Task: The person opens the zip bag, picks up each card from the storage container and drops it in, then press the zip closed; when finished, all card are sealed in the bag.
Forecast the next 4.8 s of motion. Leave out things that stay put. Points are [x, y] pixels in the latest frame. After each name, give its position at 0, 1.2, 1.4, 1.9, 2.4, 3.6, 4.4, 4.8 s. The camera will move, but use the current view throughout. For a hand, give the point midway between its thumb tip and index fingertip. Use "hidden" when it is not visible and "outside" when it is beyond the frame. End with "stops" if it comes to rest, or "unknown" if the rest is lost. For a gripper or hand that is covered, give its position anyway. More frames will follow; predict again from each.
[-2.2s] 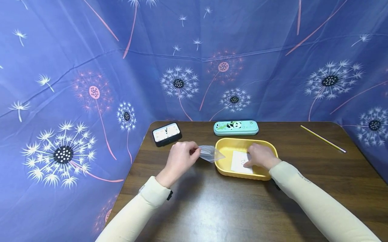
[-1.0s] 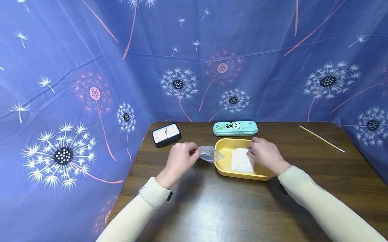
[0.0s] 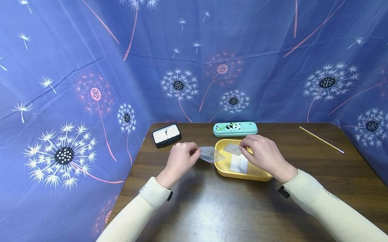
small white card: [233, 149] [218, 156] [211, 155] hidden hidden hidden hidden hidden
right hand: [247, 149] [227, 160] [223, 160] [214, 156] [212, 155] [216, 148] [242, 146] [247, 151]

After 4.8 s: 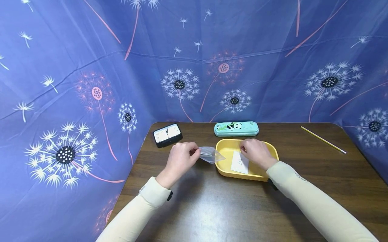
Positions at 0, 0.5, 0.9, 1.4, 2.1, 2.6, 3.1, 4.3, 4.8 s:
small white card: [240, 163] [240, 163] [240, 162] [241, 161] [240, 160] [239, 164] [235, 153] [224, 158] [216, 157]
right hand: [248, 151] [248, 162] [248, 163] [250, 157] [250, 155] [249, 160] [247, 151] [232, 158] [226, 159]

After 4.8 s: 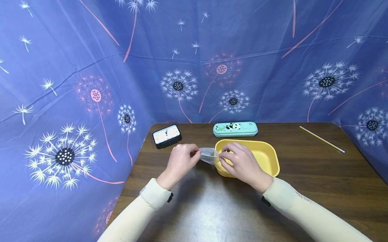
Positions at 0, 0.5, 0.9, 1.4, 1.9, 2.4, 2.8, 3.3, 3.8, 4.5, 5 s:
clear plastic zip bag: [209, 156] [206, 155] [205, 156] [205, 155] [206, 156] [204, 155] [201, 151] [196, 159] [197, 163] [198, 165] [196, 167]
left hand: [203, 154] [202, 154] [202, 154] [202, 153] [201, 153] [197, 151] [194, 149] [187, 151] stops
right hand: [224, 159] [213, 157] [212, 156] [213, 157] [218, 157] [220, 159] [218, 154] [212, 153] [212, 153] [193, 153] [190, 153]

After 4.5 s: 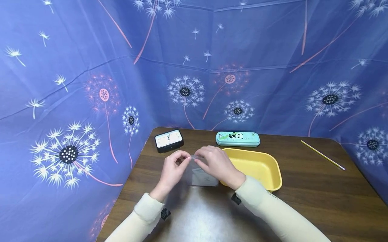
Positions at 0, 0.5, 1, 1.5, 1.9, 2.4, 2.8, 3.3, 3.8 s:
right hand: [199, 159] [196, 159] [202, 160] [207, 159] [215, 158] [223, 159] [224, 162] [219, 158] [216, 155]

